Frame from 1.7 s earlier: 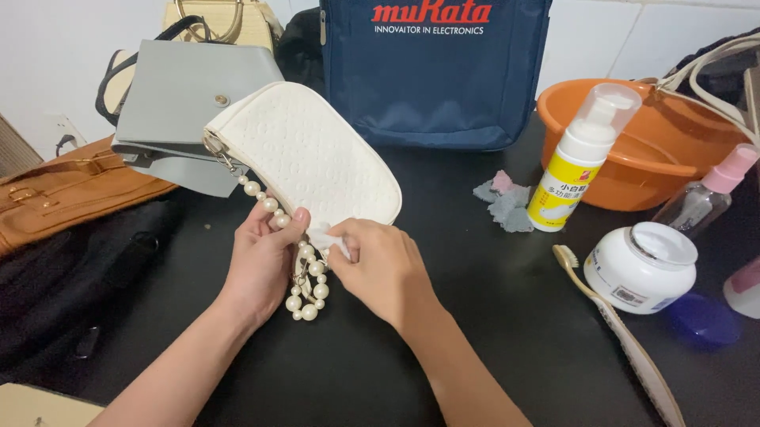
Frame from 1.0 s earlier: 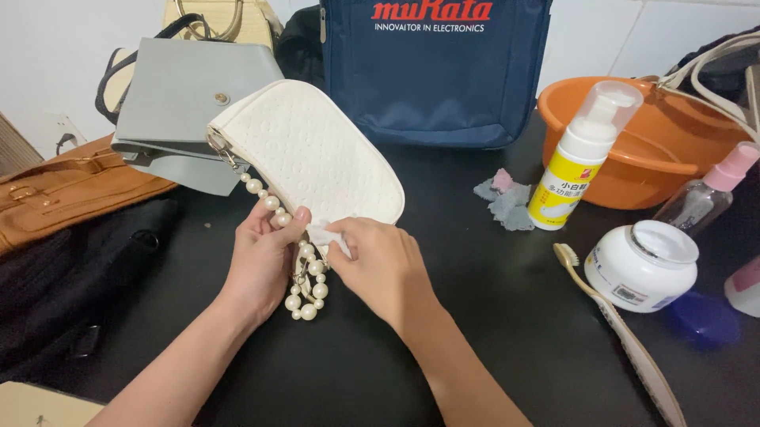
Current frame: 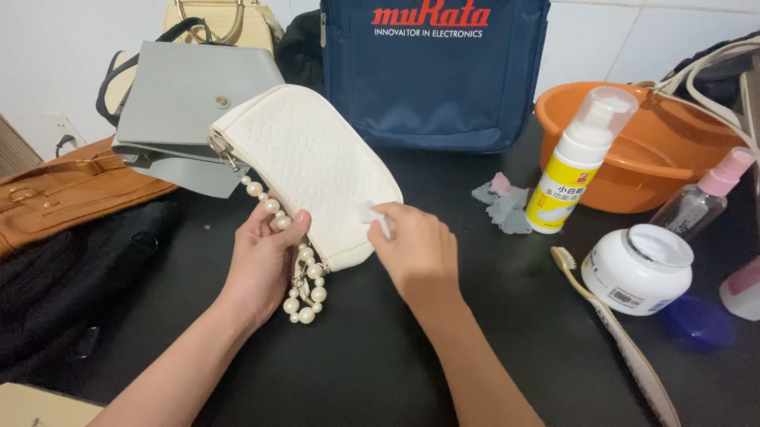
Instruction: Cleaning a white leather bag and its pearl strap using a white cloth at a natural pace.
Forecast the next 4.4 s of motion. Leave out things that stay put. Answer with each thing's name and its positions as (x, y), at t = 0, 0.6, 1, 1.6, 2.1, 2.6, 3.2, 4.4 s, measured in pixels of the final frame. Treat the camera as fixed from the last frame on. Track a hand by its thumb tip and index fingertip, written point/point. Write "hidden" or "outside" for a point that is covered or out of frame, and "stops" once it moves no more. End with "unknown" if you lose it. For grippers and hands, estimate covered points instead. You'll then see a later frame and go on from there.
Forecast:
white leather bag with pearl strap: (309, 173) (308, 172) (310, 172) (316, 176) (318, 179) (321, 180) (321, 180) (328, 191)
small white cloth: (375, 218) (368, 219) (346, 231) (368, 216) (389, 201) (337, 228) (338, 220) (378, 205)
right hand: (376, 224)/(380, 211) (366, 228)/(366, 215) (347, 238)/(346, 224) (369, 222)/(369, 208) (395, 212)/(393, 200) (340, 240)/(339, 224) (346, 236)/(341, 222) (382, 219)/(382, 202)

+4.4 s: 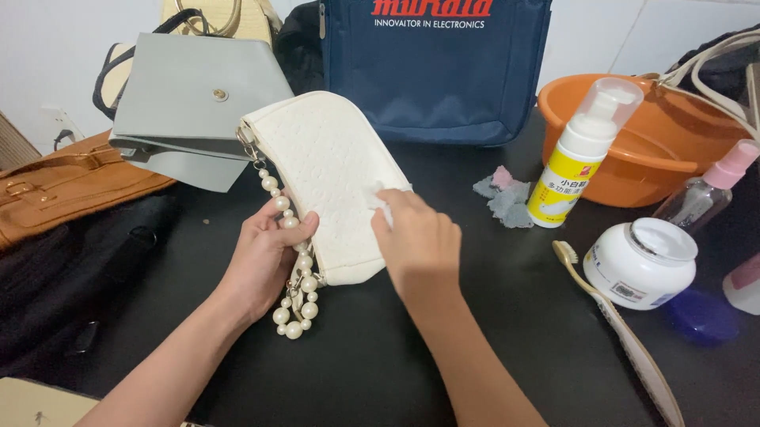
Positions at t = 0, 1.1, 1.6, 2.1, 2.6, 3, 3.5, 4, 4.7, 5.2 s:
small white cloth: (379, 199) (361, 204) (333, 215) (392, 194) (375, 200) (326, 218) (380, 197) (382, 197) (388, 194) (340, 214)
right hand: (383, 213)/(383, 197) (365, 219)/(363, 201) (339, 231)/(338, 214) (396, 207)/(394, 195) (380, 213)/(379, 196) (334, 236)/(332, 221) (384, 214)/(384, 195) (385, 211)/(385, 195) (391, 207)/(391, 194) (346, 229)/(342, 212)

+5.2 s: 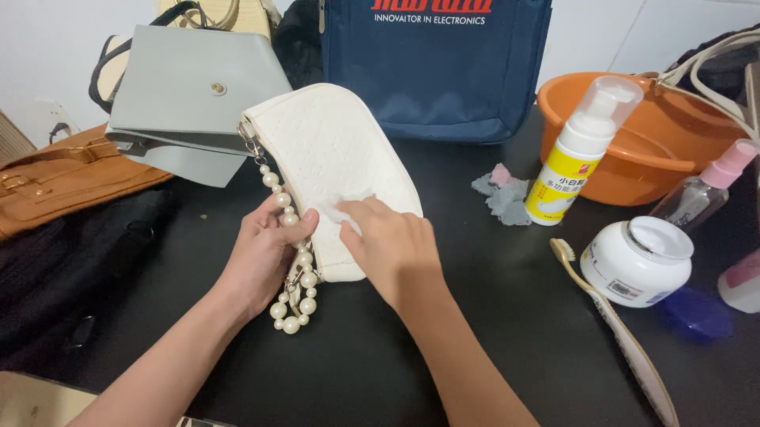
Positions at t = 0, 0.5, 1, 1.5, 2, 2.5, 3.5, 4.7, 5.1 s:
white leather bag with pearl strap: (331, 180) (329, 182) (329, 181) (332, 181) (331, 183) (328, 183) (327, 187) (335, 199) (333, 204)
small white cloth: (340, 210) (359, 205) (396, 185) (341, 207) (367, 202) (394, 188) (396, 186) (329, 208) (391, 186)
left hand: (321, 206)/(316, 183) (317, 209)/(313, 187) (319, 209)/(315, 184) (322, 207)/(317, 184) (321, 207)/(314, 184) (319, 208)/(313, 183) (318, 214)/(318, 185) (309, 232)/(301, 236) (314, 229)/(306, 234)
right hand: (345, 225)/(342, 208) (360, 216)/(359, 203) (403, 199)/(401, 186) (347, 225)/(345, 208) (371, 213)/(368, 196) (401, 201)/(399, 188) (402, 196)/(401, 184) (329, 224)/(329, 207) (394, 194)/(393, 183)

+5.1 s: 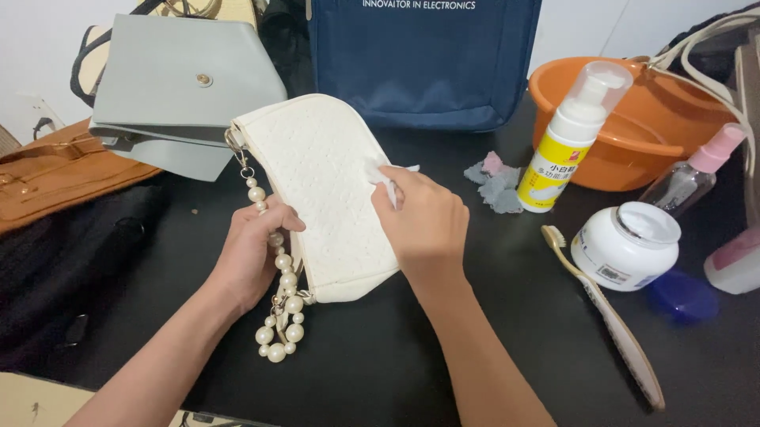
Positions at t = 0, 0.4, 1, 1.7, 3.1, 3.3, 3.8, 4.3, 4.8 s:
white leather bag with pearl strap: (323, 196) (323, 195) (321, 196) (323, 196) (332, 223) stops
small white cloth: (381, 177) (380, 178) (335, 194) (334, 197) (381, 189) (335, 207) (391, 180) (338, 208) (393, 190)
right hand: (385, 184)/(384, 173) (383, 186)/(385, 169) (333, 209)/(335, 194) (327, 212)/(329, 198) (385, 196)/(386, 188) (332, 214)/(331, 202) (396, 188)/(395, 181) (340, 217)/(336, 203) (395, 194)/(395, 184)

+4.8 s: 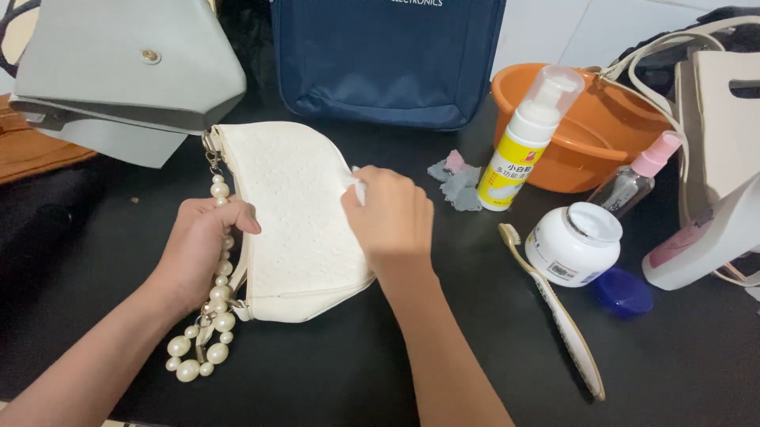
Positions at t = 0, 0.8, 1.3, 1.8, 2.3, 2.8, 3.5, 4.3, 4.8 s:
small white cloth: (355, 184) (355, 181) (303, 201) (315, 204) (332, 196) (297, 214) (306, 217) (300, 217) (321, 211)
right hand: (357, 188)/(357, 178) (357, 188)/(356, 177) (302, 206)/(303, 192) (315, 209)/(317, 198) (332, 199)/(334, 190) (298, 217)/(294, 205) (305, 219)/(304, 210) (305, 217)/(299, 208) (319, 214)/(319, 206)

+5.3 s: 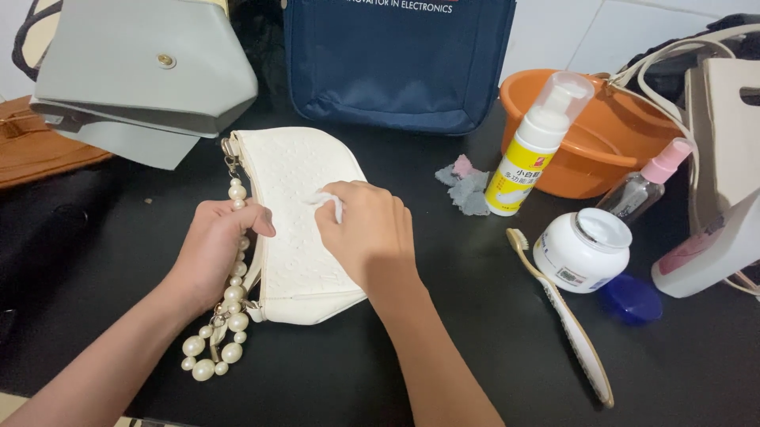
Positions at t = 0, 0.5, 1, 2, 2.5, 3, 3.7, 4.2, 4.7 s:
small white cloth: (327, 202) (313, 217) (320, 219) (316, 213) (316, 220) (340, 207) (340, 204) (312, 213) (323, 215)
right hand: (334, 202)/(328, 195) (321, 218)/(311, 211) (323, 222)/(317, 215) (324, 211)/(312, 202) (322, 218)/(314, 214) (344, 209)/(339, 205) (347, 207)/(344, 204) (322, 210)/(308, 202) (326, 215)/(320, 210)

